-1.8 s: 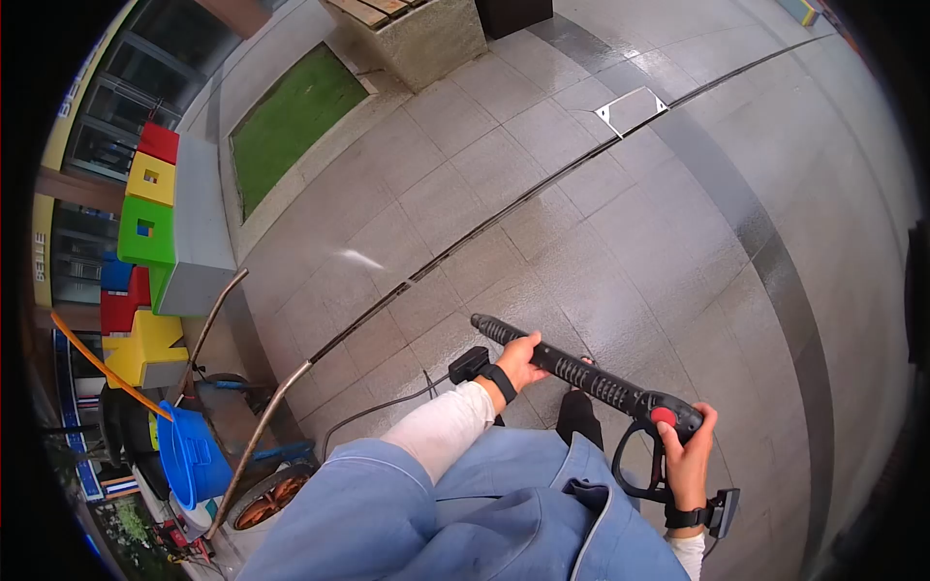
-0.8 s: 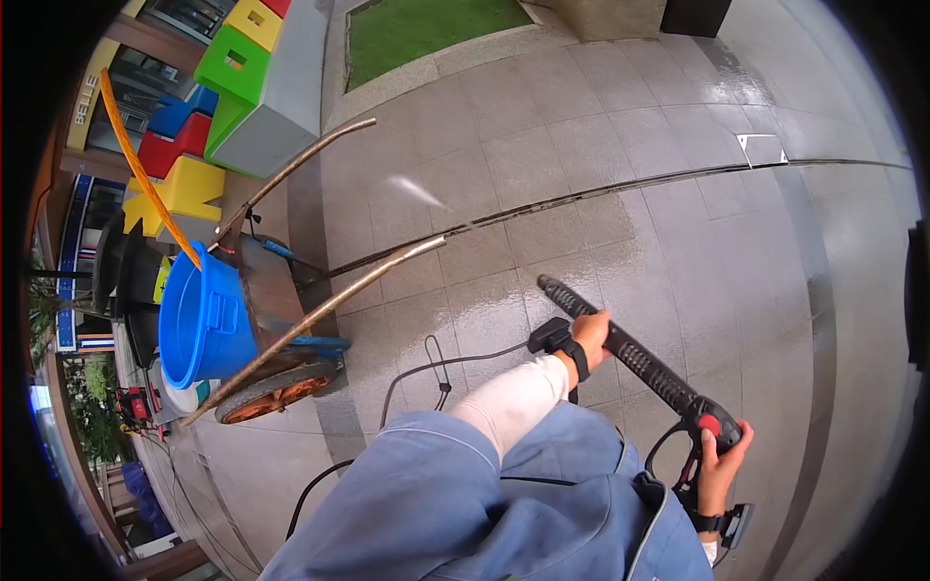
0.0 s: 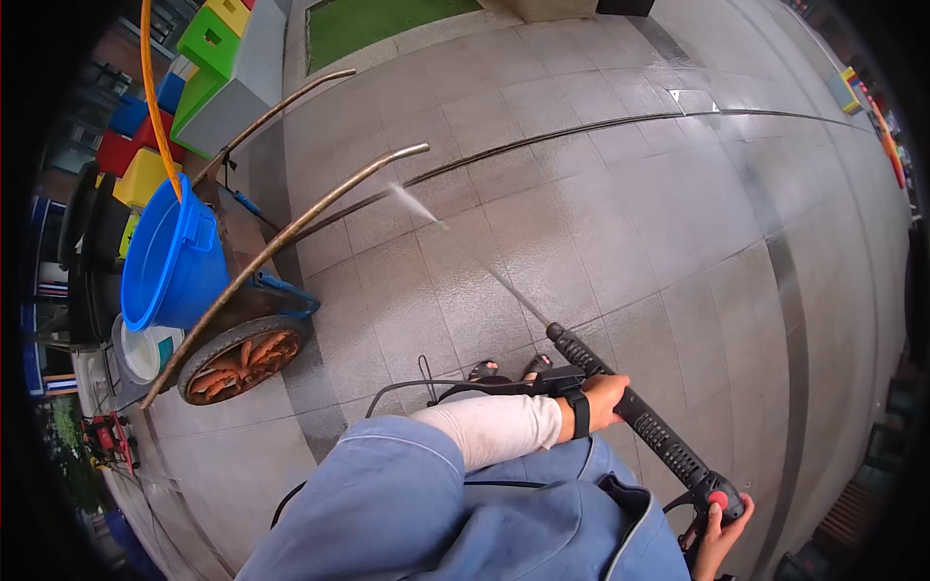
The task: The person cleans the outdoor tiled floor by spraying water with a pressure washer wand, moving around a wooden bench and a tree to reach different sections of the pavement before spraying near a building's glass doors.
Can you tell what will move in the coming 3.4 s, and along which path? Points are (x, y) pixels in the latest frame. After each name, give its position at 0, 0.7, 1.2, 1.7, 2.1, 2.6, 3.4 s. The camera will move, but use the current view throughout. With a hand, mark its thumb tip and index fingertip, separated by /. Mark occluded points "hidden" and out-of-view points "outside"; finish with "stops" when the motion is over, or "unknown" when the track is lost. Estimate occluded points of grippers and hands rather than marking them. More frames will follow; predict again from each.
black pressure washer wand: (599, 373) (486, 503) (554, 556) outside outside outside outside
left hand: (629, 379)/(624, 383) (510, 500)/(512, 502) (576, 572)/(572, 567) outside outside outside (307, 580)/(314, 580)
right hand: (718, 505)/(740, 492) outside outside outside outside outside outside

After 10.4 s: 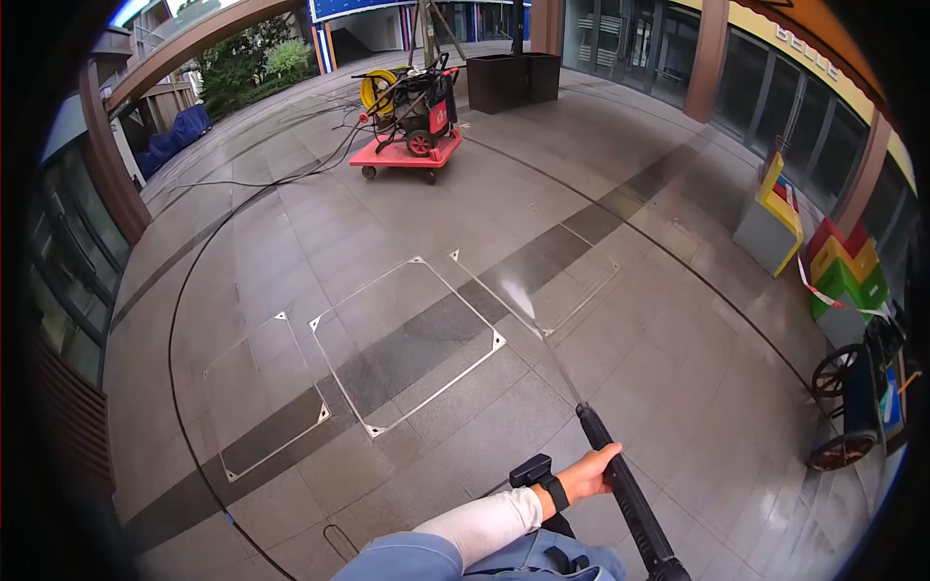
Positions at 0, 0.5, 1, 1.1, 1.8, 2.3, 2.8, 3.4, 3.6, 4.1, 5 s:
black pressure washer wand: hidden hidden (471, 247) (453, 232) (363, 159) (275, 143) (256, 131) (246, 124) (245, 118) (257, 107) (281, 90)

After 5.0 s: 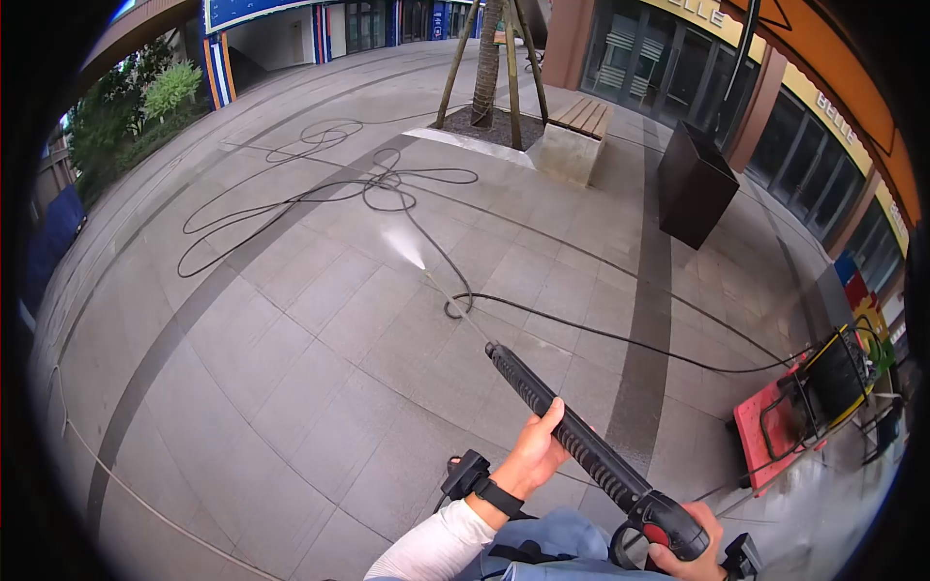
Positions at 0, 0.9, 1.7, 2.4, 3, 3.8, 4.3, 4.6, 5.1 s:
black pressure washer wand: (543, 402) (380, 130) (413, 98) (395, 86) (371, 108) (383, 117) (392, 121) (389, 124) (403, 121)
left hand: (557, 400)/(572, 414) (390, 140)/(393, 145) (419, 104)/(417, 108) (403, 91)/(402, 94) (372, 116)/(369, 119) (385, 126)/(382, 131) (397, 127)/(392, 131) (396, 135)/(392, 139) (412, 134)/(408, 139)
right hand: (657, 544)/(672, 516) (360, 134)/(378, 134) (377, 96)/(385, 101) (343, 88)/(346, 91) (311, 106)/(311, 110) (325, 108)/(323, 113) (334, 113)/(331, 116) (346, 109)/(346, 112) (372, 105)/(374, 108)

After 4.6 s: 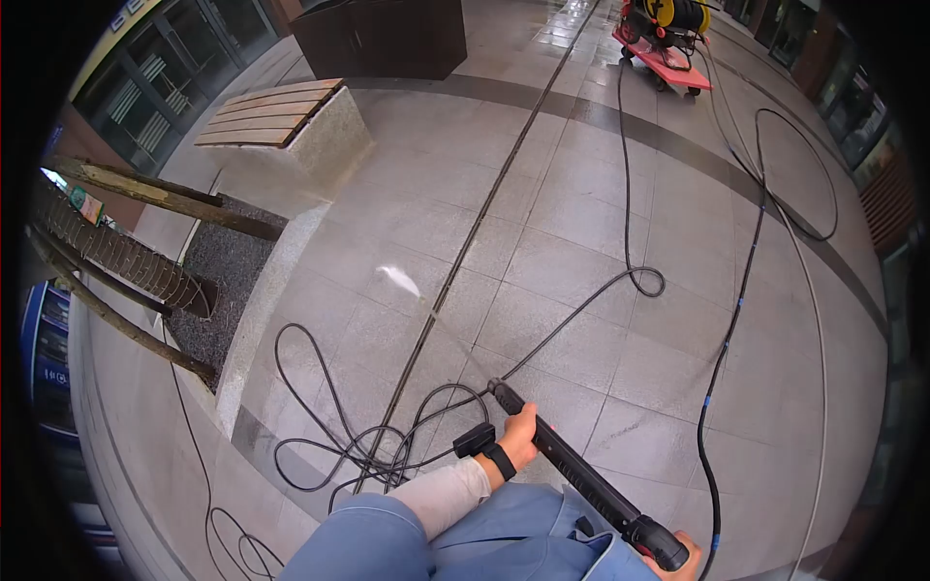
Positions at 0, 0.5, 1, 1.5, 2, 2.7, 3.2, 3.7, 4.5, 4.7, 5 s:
black pressure washer wand: (535, 427) (520, 385) (537, 247) (426, 189) (345, 162) (338, 136) (284, 134) (232, 132) (228, 133) (230, 136) (249, 153)
left hand: (533, 402)/(537, 413) (500, 362)/(508, 373) (507, 246)/(513, 256) (423, 188)/(430, 199) (339, 163)/(348, 173) (335, 143)/(346, 152) (284, 143)/(291, 147) (234, 138)/(238, 139) (233, 136)/(235, 138) (234, 139)/(237, 141) (257, 156)/(260, 160)
right hand: (643, 557)/(662, 543) (661, 462)/(666, 448) (666, 268)/(665, 269) (526, 207)/(542, 204) (380, 162)/(393, 159) (363, 118)/(375, 114) (291, 118)/(299, 110) (233, 121)/(237, 114) (227, 129)/(232, 122) (229, 128)/(234, 123) (240, 149)/(247, 144)

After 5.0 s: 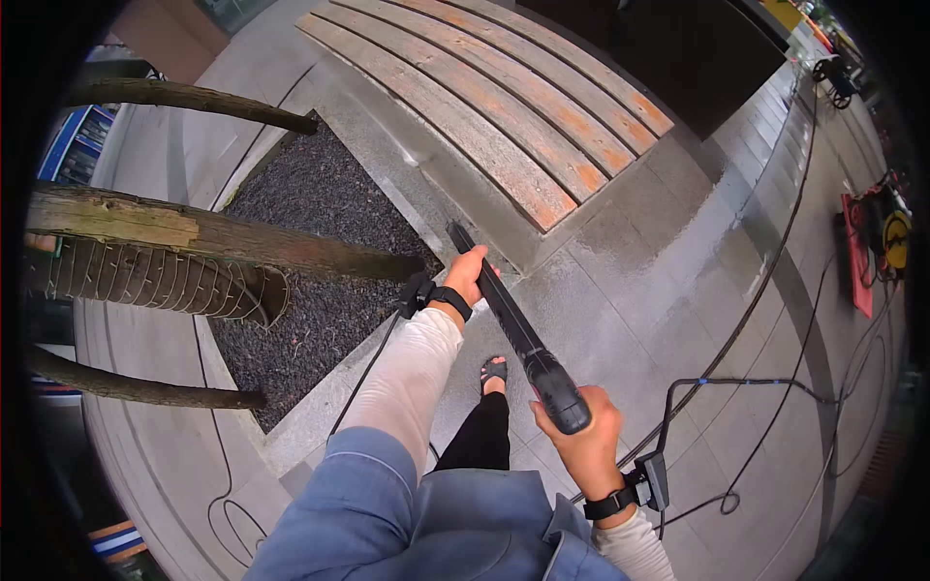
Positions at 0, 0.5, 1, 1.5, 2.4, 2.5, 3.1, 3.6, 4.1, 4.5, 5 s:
black pressure washer wand: (501, 302) (592, 542) (520, 567) (522, 534) outside outside outside outside (732, 571) (792, 552) (783, 567)
left hand: (485, 245)/(484, 255) (601, 511)/(598, 516) (529, 520)/(528, 522) (527, 476)/(520, 469) (593, 571)/(586, 567) outside outside (662, 545)/(657, 547) (715, 532)/(713, 536) (796, 526)/(790, 530) (770, 537)/(771, 539)
right hand: (538, 409)/(568, 405) outside outside outside outside outside outside outside outside outside unknown

